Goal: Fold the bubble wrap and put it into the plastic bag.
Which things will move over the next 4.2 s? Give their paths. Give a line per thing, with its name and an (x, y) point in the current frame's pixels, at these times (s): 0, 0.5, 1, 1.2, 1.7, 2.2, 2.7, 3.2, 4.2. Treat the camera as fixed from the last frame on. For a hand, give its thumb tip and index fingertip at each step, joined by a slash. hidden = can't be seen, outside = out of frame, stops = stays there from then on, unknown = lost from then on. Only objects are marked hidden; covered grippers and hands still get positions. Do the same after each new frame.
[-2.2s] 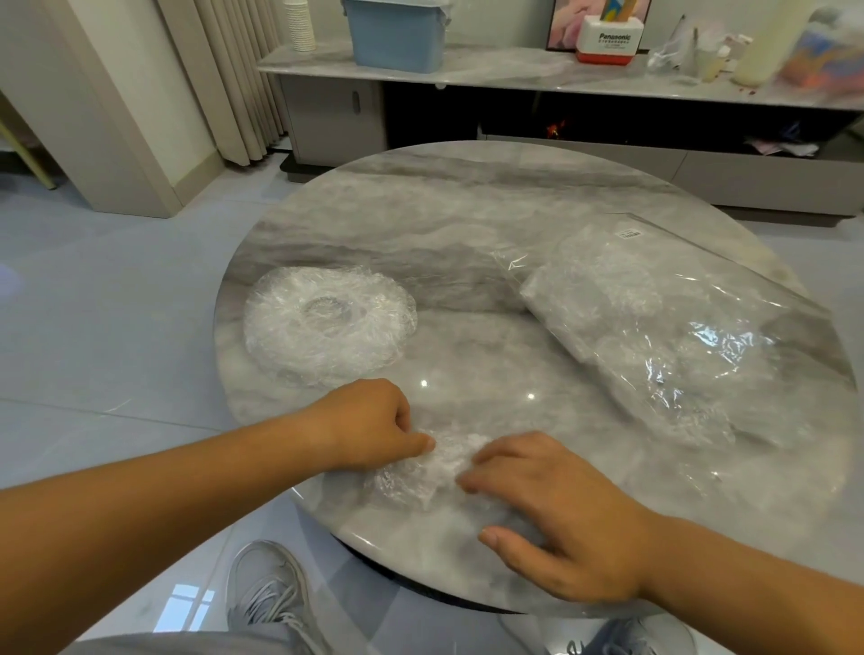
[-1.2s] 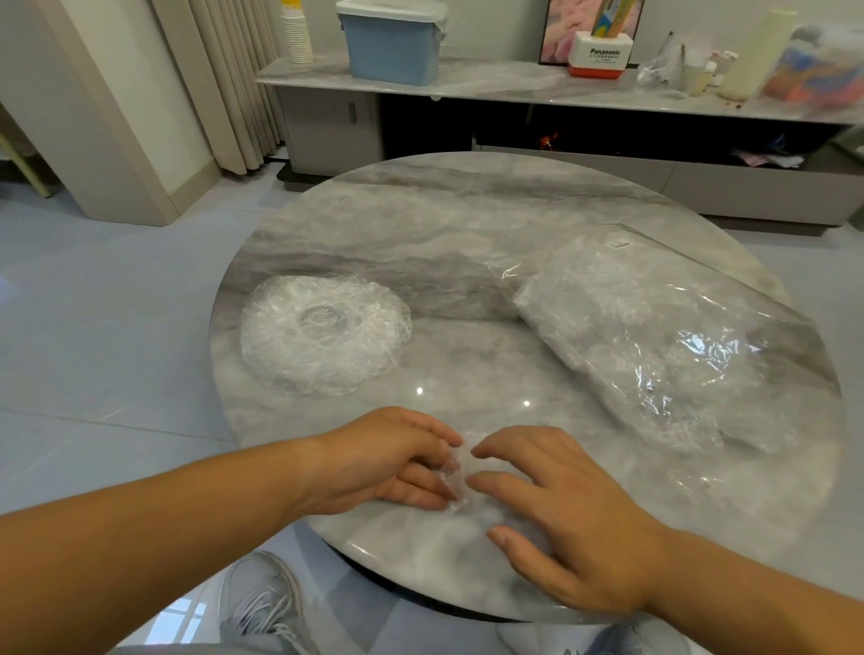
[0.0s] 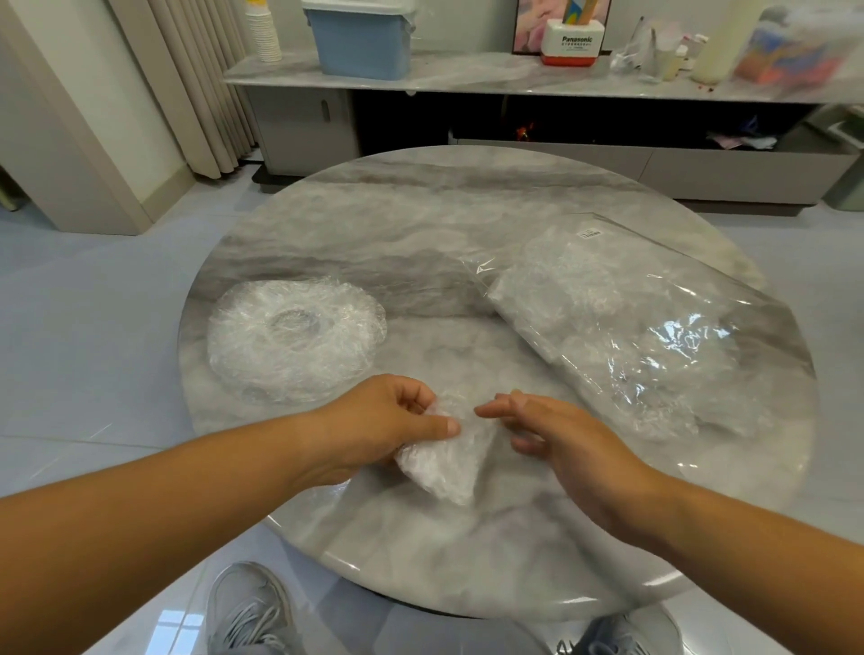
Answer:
clear crinkled plastic wrap: (450, 456) (467, 462) (438, 458) (440, 451) (456, 440) (647, 426) hidden hidden hidden
large clear plastic bag: (625, 327) (625, 327) (625, 327) (625, 327) (625, 327) (625, 327) (641, 319) (627, 331) (591, 328)
left hand: (462, 433)/(446, 427) (470, 439)/(467, 432) (446, 437)/(463, 436) (447, 403)/(461, 426) (454, 431)/(459, 402) (625, 401)/(613, 379) (745, 455)/(688, 378) (692, 453)/(647, 353) (622, 438)/(605, 361)
right hand: (500, 392)/(473, 410) (515, 395)/(470, 411) (483, 511)/(454, 461) (482, 524)/(456, 472) (508, 422)/(486, 417) (738, 374)/(659, 422) outside/(754, 383) (844, 267)/(674, 304) (740, 258)/(635, 294)

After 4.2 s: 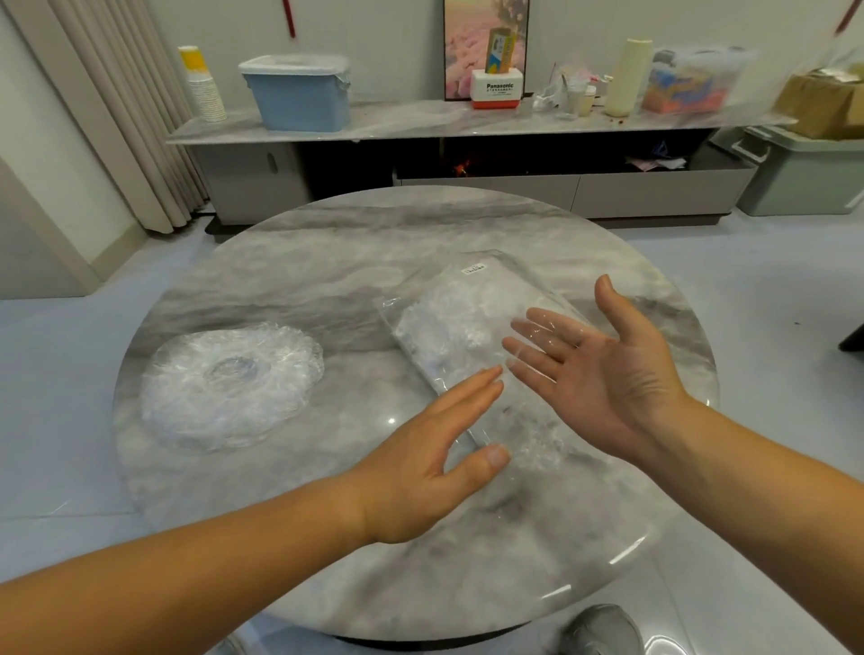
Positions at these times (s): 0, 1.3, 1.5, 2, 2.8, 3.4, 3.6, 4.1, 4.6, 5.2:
clear crinkled plastic wrap: hidden (224, 375) (224, 375) (222, 378) (330, 447) (365, 461) (366, 465) (364, 464) (366, 484) (346, 501)
left hand: (505, 447)/(502, 377) (275, 415)/(264, 420) (263, 421)/(242, 446) (266, 422)/(250, 450) (352, 547)/(377, 492) (344, 481)/(338, 455) (343, 472)/(327, 468) (352, 470)/(325, 402) (358, 478)/(340, 399) (347, 466)/(343, 433)
right hand: (595, 278)/(527, 314) (369, 432)/(369, 416) (396, 432)/(408, 407) (410, 446)/(418, 432) (392, 537)/(405, 555) (406, 450)/(386, 467) (399, 462)/(418, 491) (370, 441)/(372, 451) (368, 400)/(362, 441) (371, 552)/(353, 497)

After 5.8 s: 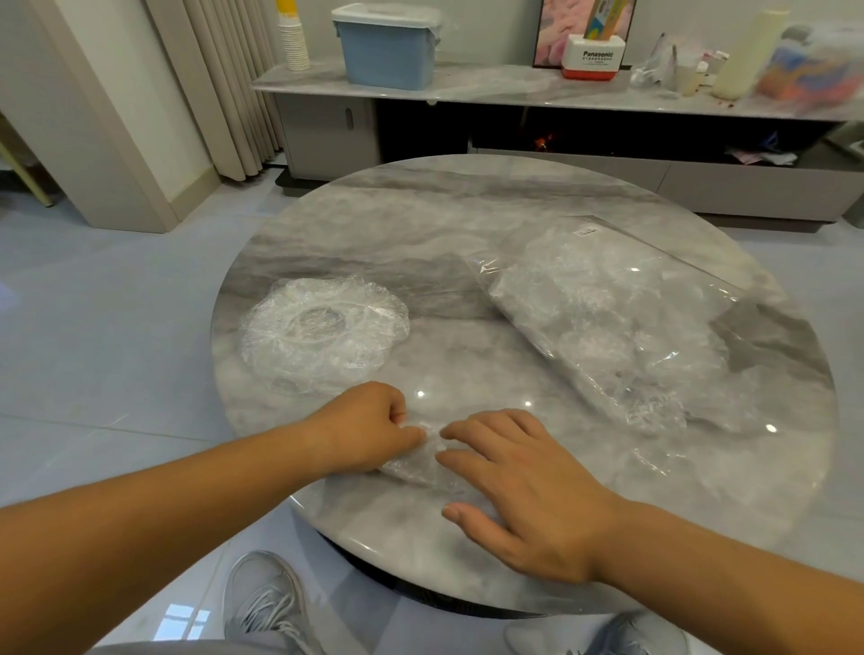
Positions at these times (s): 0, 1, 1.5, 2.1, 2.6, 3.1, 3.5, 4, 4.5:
clear crinkled plastic wrap: (425, 456) (466, 465) (468, 492) (488, 436) (487, 454) (477, 439) (469, 454) (468, 439) (475, 433)
left hand: (424, 433)/(394, 431) (464, 442)/(461, 406) (471, 475)/(453, 460) (487, 437)/(485, 411) (491, 454)/(500, 437) (477, 431)/(482, 430) (469, 440)/(485, 436) (472, 377)/(482, 421) (473, 432)/(471, 401)
right hand: (446, 504)/(444, 467) (490, 509)/(480, 495) (510, 477)/(495, 468) (548, 371)/(514, 391) (527, 383)/(486, 418) (511, 457)/(477, 418) (500, 492)/(474, 439) (497, 515)/(469, 439) (518, 407)/(485, 426)

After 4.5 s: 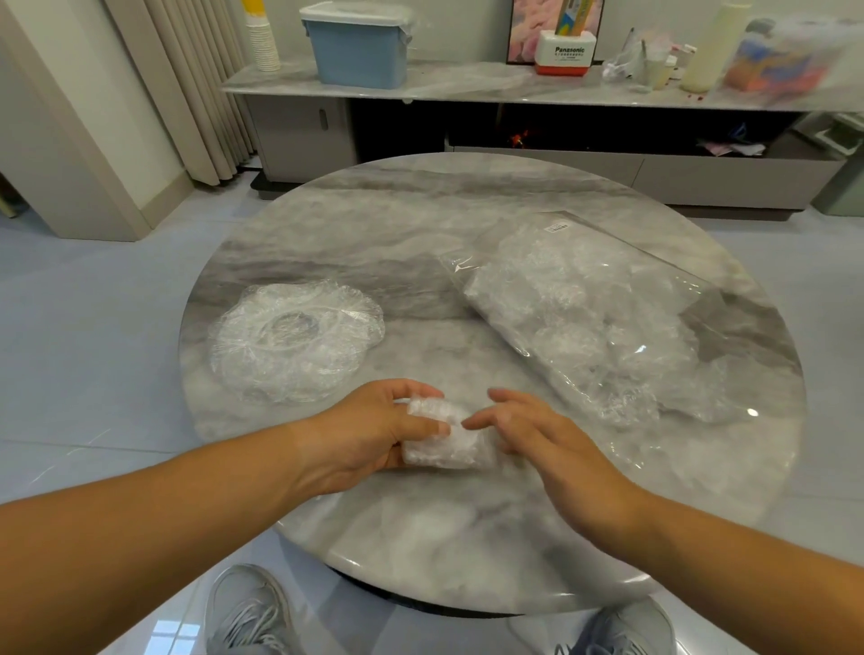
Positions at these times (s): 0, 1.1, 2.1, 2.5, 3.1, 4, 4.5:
large clear plastic bag: (586, 319) (610, 310) (571, 315) (570, 317) (555, 310) (566, 317) (566, 317)
left hand: (448, 435)/(446, 403) (699, 427)/(637, 356) (632, 423)/(592, 341) (620, 425)/(581, 345) (583, 444)/(559, 364) (348, 363)/(336, 383) (362, 372)/(342, 320)
right hand: (486, 408)/(457, 428) (803, 345)/(706, 376) (617, 254)/(526, 293) (612, 276)/(562, 291) (612, 254)/(534, 282) (451, 388)/(429, 397) (483, 398)/(483, 368)

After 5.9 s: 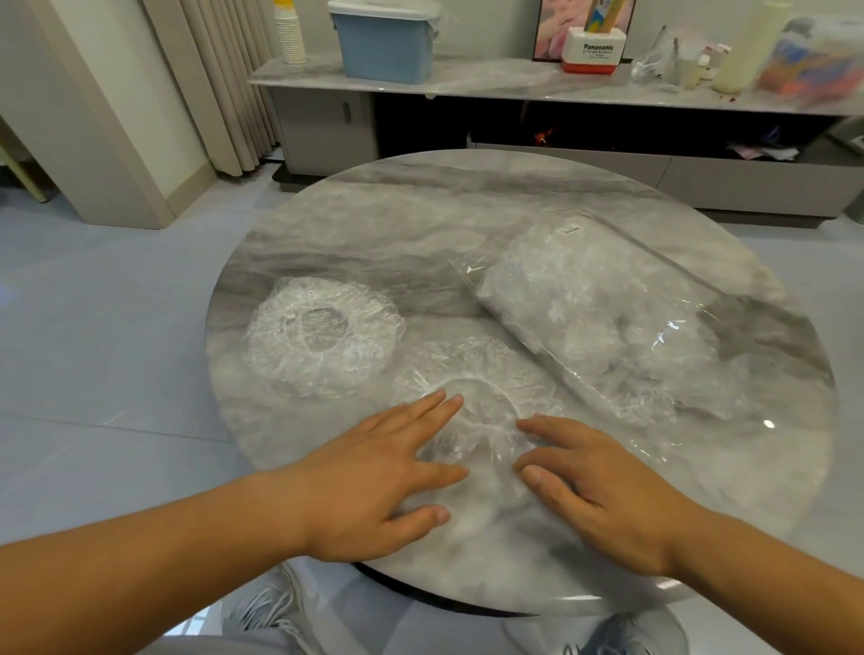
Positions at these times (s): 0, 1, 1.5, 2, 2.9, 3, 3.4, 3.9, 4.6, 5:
clear crinkled plastic wrap: (475, 405) (469, 419) (474, 435) (468, 441) (463, 479) (455, 482) (455, 490) (444, 476) (476, 475) (483, 472)
left hand: (452, 510)/(483, 458) (444, 474)/(453, 440) (462, 458)/(439, 443) (449, 444)/(428, 369) (455, 506)/(461, 410) (471, 455)/(458, 414) (446, 472)/(401, 437) (453, 452)/(417, 442) (441, 448)/(478, 444) (462, 457)/(468, 425)
right hand: (535, 466)/(503, 470) (507, 469)/(508, 477) (495, 447)/(486, 439) (495, 443)/(508, 383) (491, 503)/(475, 489) (488, 514)/(475, 497) (482, 526)/(472, 503) (464, 540)/(453, 502) (505, 517)/(484, 487) (506, 533)/(501, 518)

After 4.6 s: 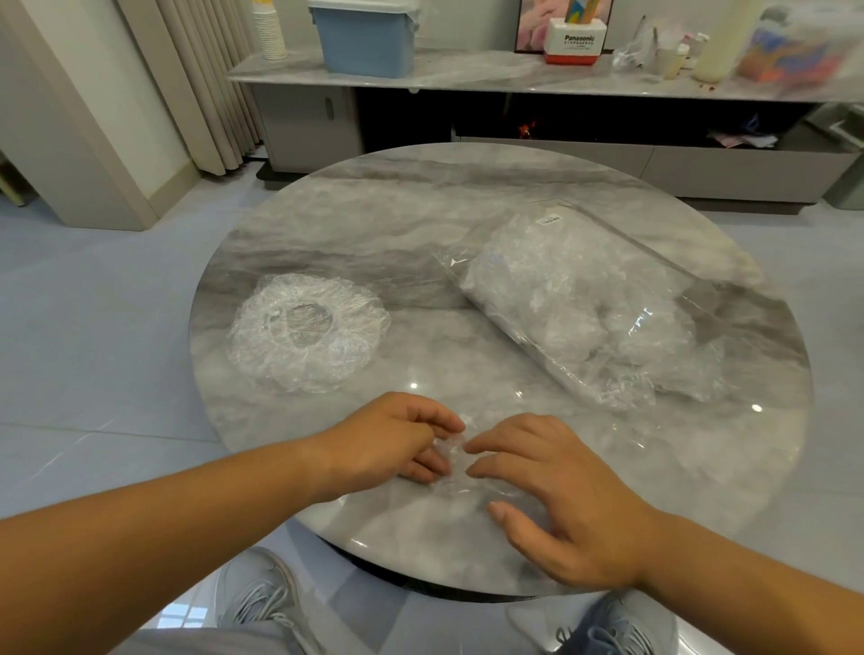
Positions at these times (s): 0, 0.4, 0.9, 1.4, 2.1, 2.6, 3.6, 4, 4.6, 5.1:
clear crinkled plastic wrap: (459, 462) (466, 459) (449, 474) (452, 420) (466, 430) (459, 452) (520, 407) (667, 367) hidden hidden
large clear plastic bag: (579, 307) (579, 307) (579, 307) (579, 307) (579, 307) (579, 307) (579, 307) (590, 291) (580, 297) (560, 303)
left hand: (426, 438)/(462, 432) (447, 446)/(453, 414) (461, 477)/(443, 436) (460, 422)/(443, 416) (475, 425)/(479, 432) (462, 363)/(465, 430) (528, 416)/(523, 366) (624, 345)/(619, 337) (674, 418)/(620, 325) (634, 426)/(603, 337)
right hand: (488, 501)/(468, 473) (489, 518)/(485, 503) (486, 548)/(463, 512) (517, 407)/(495, 410) (514, 434)/(480, 405) (495, 535)/(478, 493) (592, 361)/(534, 400) (805, 302)/(716, 353) (779, 304)/(672, 326) (753, 225)/(638, 256)

